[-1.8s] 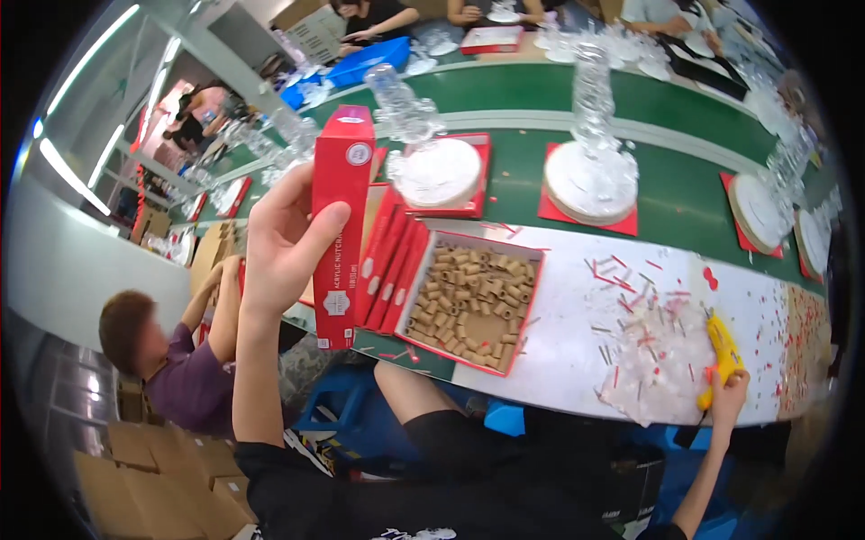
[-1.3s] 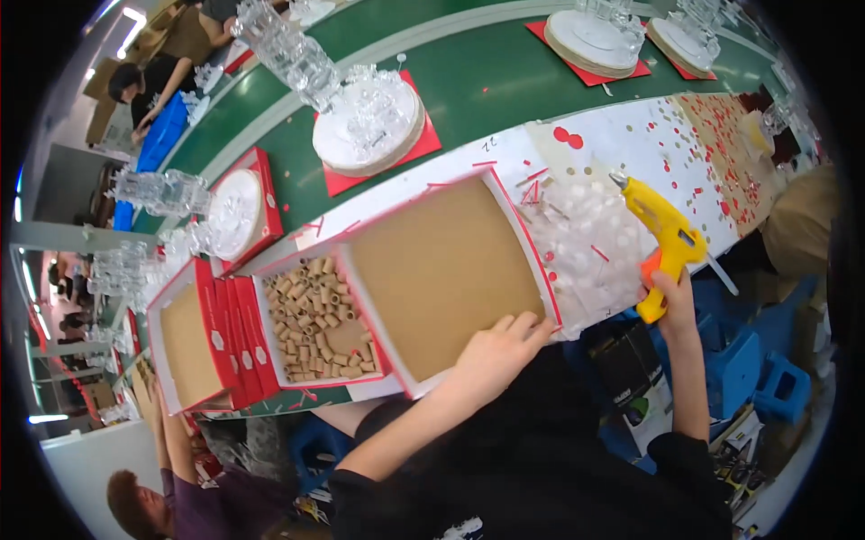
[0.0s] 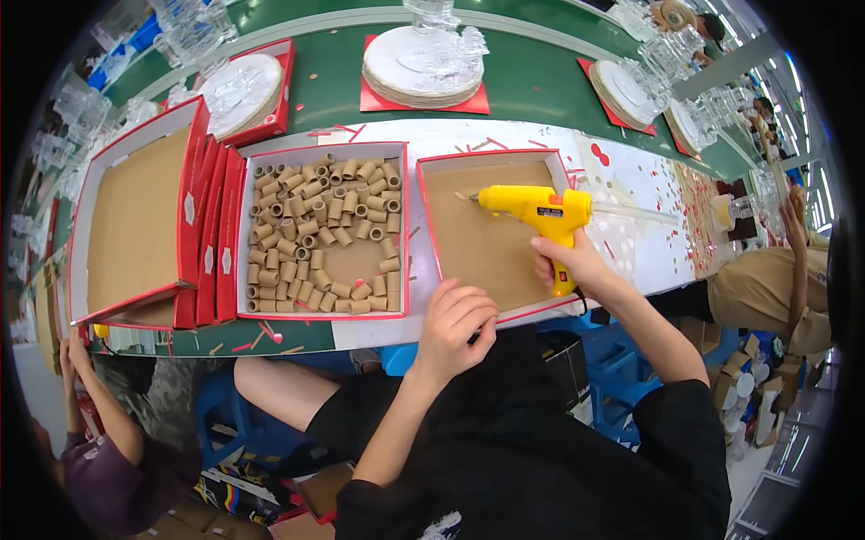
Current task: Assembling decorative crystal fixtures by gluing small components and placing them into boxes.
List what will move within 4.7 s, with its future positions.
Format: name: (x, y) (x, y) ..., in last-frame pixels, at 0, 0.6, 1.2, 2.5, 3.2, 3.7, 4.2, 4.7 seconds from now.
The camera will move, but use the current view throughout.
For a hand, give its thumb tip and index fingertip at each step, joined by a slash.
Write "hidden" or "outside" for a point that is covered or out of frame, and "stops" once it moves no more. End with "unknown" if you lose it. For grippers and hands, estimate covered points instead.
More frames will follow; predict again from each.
yellow hot glue gun: (545, 213) (601, 206) (607, 171) (581, 250) (564, 305) (619, 283) (620, 288) (658, 225)
left hand: (490, 317)/(494, 316) (489, 316)/(493, 317) (506, 273)/(497, 285) (473, 307)/(473, 312) stops
right hand: (535, 243)/(538, 238) (585, 230)/(587, 231) (566, 154)/(549, 152) (566, 278)/(569, 276) (556, 342)/(553, 336) (611, 322)/(605, 307) (609, 320)/(614, 321) (673, 228)/(645, 234)

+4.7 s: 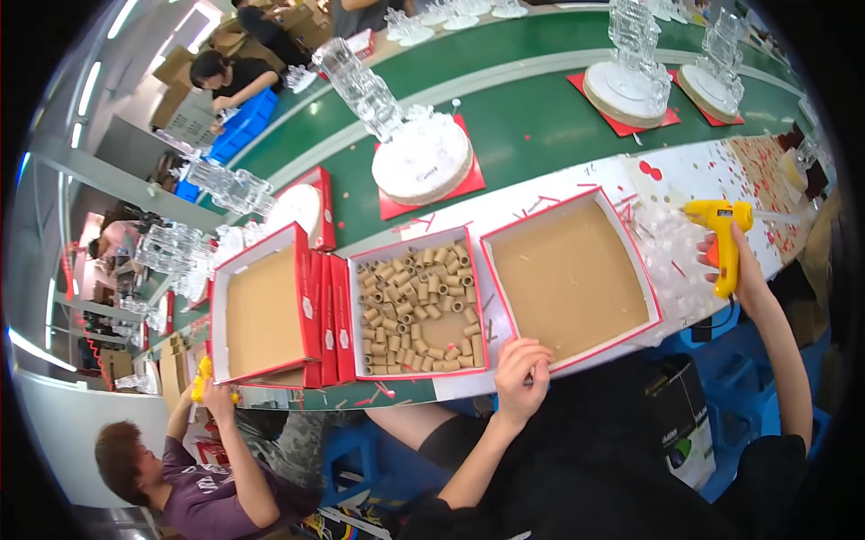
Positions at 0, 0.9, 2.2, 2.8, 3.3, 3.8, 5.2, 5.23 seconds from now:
red cardboard box tray: (568, 281) (568, 281) (568, 281) (568, 281) (568, 281) (574, 281) (533, 386) (533, 383)
clear crystal nutcracker on round white base: (399, 131) (384, 121) (548, 214) (520, 221) (589, 210) (596, 211) (604, 443) (606, 441)
left hand: (541, 357)/(543, 359) (356, 92)/(353, 108) (500, 217)/(483, 247) (461, 246)/(485, 230) (551, 249)/(538, 236) (535, 239)/(532, 213) (522, 407)/(527, 385) (525, 408)/(531, 387)
right hand: (734, 223)/(711, 237) (719, 267)/(717, 280) (716, 262)/(711, 268) (671, 255)/(659, 246) (585, 249)/(555, 209) (610, 212)/(597, 189) (626, 521)/(633, 439) (633, 524)/(638, 444)

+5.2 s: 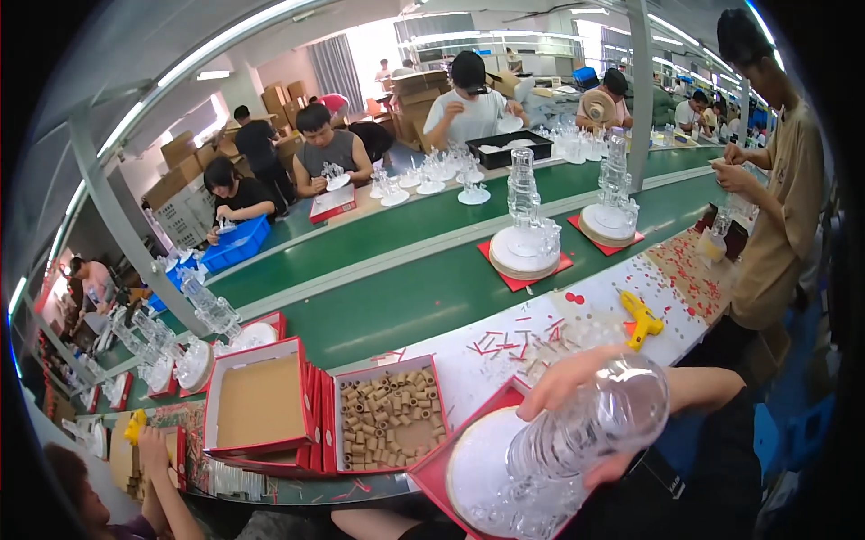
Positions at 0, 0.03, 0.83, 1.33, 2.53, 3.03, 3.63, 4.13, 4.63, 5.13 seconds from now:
red cardboard box tray: (497, 472) (497, 470) (503, 387) (500, 379) stops
yellow hot glue gun: (639, 319) (639, 319) (639, 319) (637, 319) (628, 386) (584, 430) (578, 425) (578, 424) (577, 421) (583, 418)
clear crystal nutcracker on round white base: (554, 452) (555, 450) (509, 346) (495, 331) stops
left hand: (490, 504)/(492, 488) (494, 504)/(497, 489) (417, 441)/(397, 415) (409, 433)/(408, 420) (485, 448)/(478, 432) (487, 448)/(484, 437) (493, 448)/(488, 439) (495, 450)/(488, 437) (494, 450)/(486, 437) (488, 451)/(480, 438)
right hand: (587, 476)/(550, 397) (593, 476)/(555, 399) (504, 305)/(500, 272) (639, 329)/(654, 342) (625, 422)/(609, 397) (597, 463)/(567, 452) (596, 455)/(581, 465) (593, 455)/(572, 455) (592, 452)/(574, 453) (595, 451)/(579, 444)

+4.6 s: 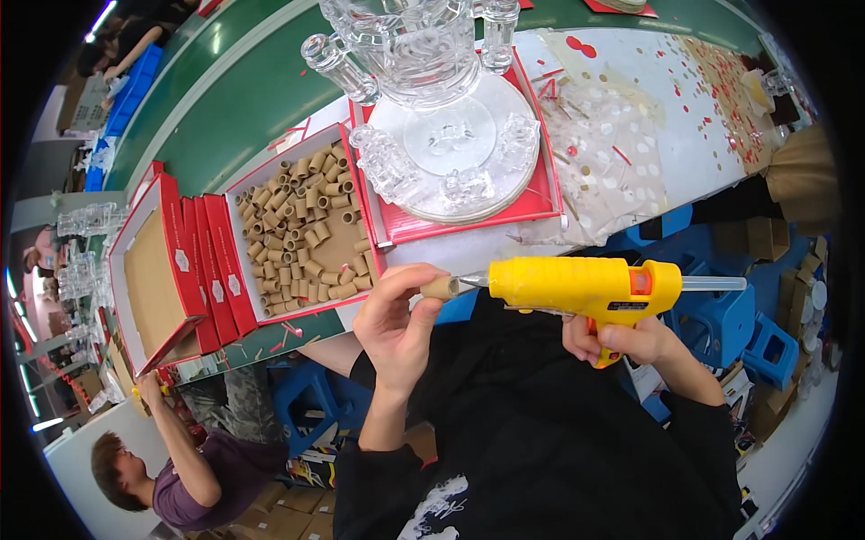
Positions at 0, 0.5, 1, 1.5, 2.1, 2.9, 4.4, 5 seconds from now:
yellow hot glue gun: (589, 289) (601, 282) (640, 135) (639, 131) (639, 131) (639, 131) (639, 131) (709, 170)
small brown cardboard tube: (439, 286) (432, 283) (451, 279) (526, 294) (622, 226) (561, 210) (542, 217) (539, 217)
left hand: (441, 297)/(429, 271) (432, 297)/(419, 271) (458, 289)/(450, 264) (536, 307)/(526, 276) (555, 219)/(562, 201) (525, 229)/(521, 201) (523, 231)/(523, 206) (522, 229)/(519, 209)
right hand: (599, 337)/(570, 320) (603, 329)/(580, 303) (661, 160)/(666, 159) (546, 290)/(536, 279) (636, 230)/(622, 219) (581, 212)/(564, 198) (655, 168)/(670, 153) (685, 236)/(678, 199)

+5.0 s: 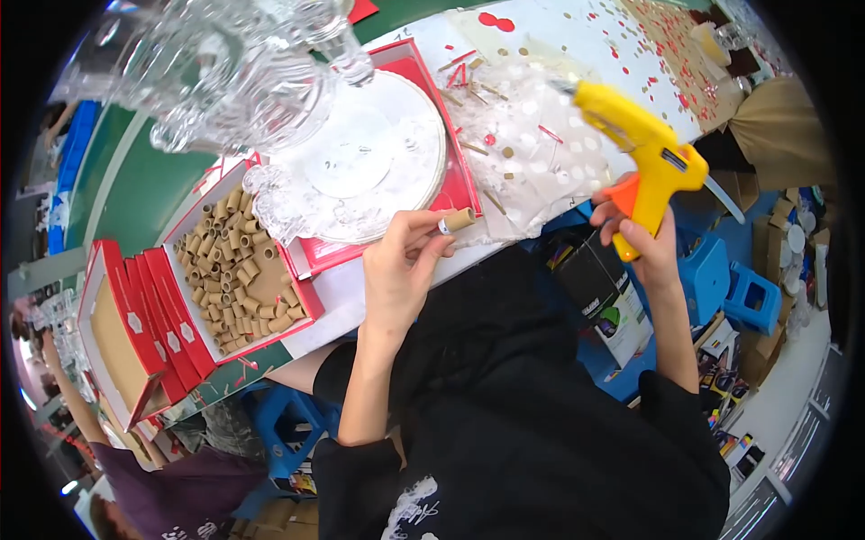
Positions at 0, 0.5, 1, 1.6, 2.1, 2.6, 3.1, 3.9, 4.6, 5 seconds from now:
yellow hot glue gun: (646, 146) (597, 216) (581, 220) (576, 211) (580, 217) (581, 217) (585, 225) (594, 103) (597, 100) (587, 100)
small brown cardboard tube: (459, 220) (453, 222) (454, 222) (454, 224) (456, 222) (454, 220) (455, 221) (466, 207) (461, 237) (454, 270)
small white plastic piece: (443, 227) (429, 233) (430, 234) (433, 236) (433, 235) (434, 232) (432, 234) hidden hidden (454, 268)
left hand: (443, 236)/(436, 216) (434, 238)/(427, 219) (438, 239)/(428, 221) (439, 241)/(430, 222) (439, 239)/(430, 222) (439, 239)/(430, 221) (440, 237)/(429, 220) (438, 216)/(433, 217) (449, 212)/(457, 199) (335, 143)/(122, 124)
right hand: (629, 217)/(619, 175) (604, 264)/(577, 219) (590, 258)/(568, 222) (587, 250)/(566, 217) (591, 260)/(573, 225) (588, 261)/(574, 222) (588, 263)/(580, 223) (578, 124)/(563, 117) (579, 118)/(567, 113) (579, 117)/(570, 113)

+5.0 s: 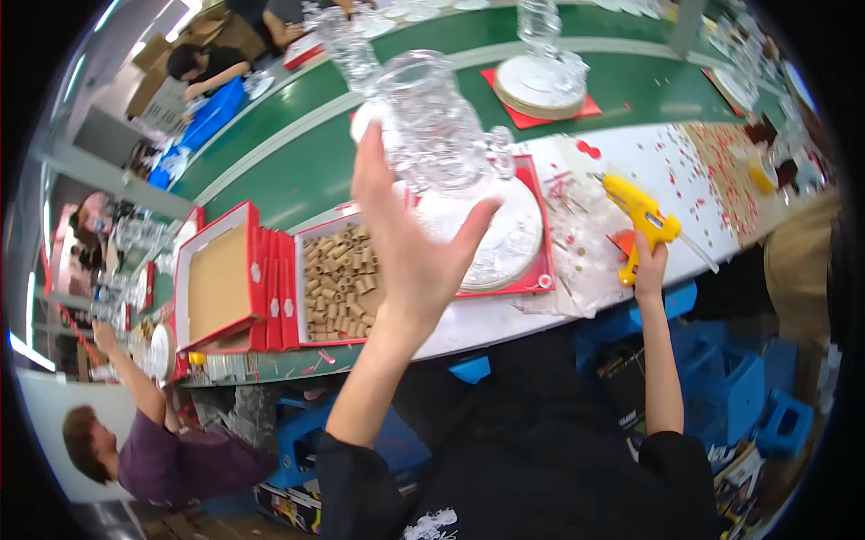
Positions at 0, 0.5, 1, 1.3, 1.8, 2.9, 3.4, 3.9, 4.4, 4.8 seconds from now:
red cardboard box tray: (484, 232) (423, 171) (231, 131) (261, 161) (265, 188) stops
yellow hot glue gun: (642, 216) (642, 217) (646, 220) (647, 227) (654, 220) (645, 206) (644, 205) (656, 205) (655, 210) (594, 231)
clear crystal nutcracker on round white base: (453, 175) (381, 93) (195, 105) (229, 145) (231, 174) stops
small brown cardboard tube: (545, 282) (509, 191) hidden hidden hidden hidden hidden hidden hidden hidden
small white plastic piece: (545, 281) (508, 188) hidden hidden hidden hidden hidden hidden hidden hidden
red cardboard box tray: (219, 281) (219, 281) (219, 281) (219, 281) (219, 281) (219, 281) (219, 281) (219, 282) (464, 209) (512, 259)
left hand: (496, 203)/(401, 132) outside (178, 55)/(129, 53) (199, 120)/(168, 107) (244, 131)/(225, 103) unknown
right hand: (639, 232)/(633, 229) (638, 233)/(630, 233) (642, 236)/(633, 236) (640, 239)/(635, 234) (645, 238)/(643, 233) (626, 223)/(620, 221) (638, 222)/(635, 213) (641, 221)/(641, 210) (647, 231)/(646, 216) (588, 277)/(581, 241)

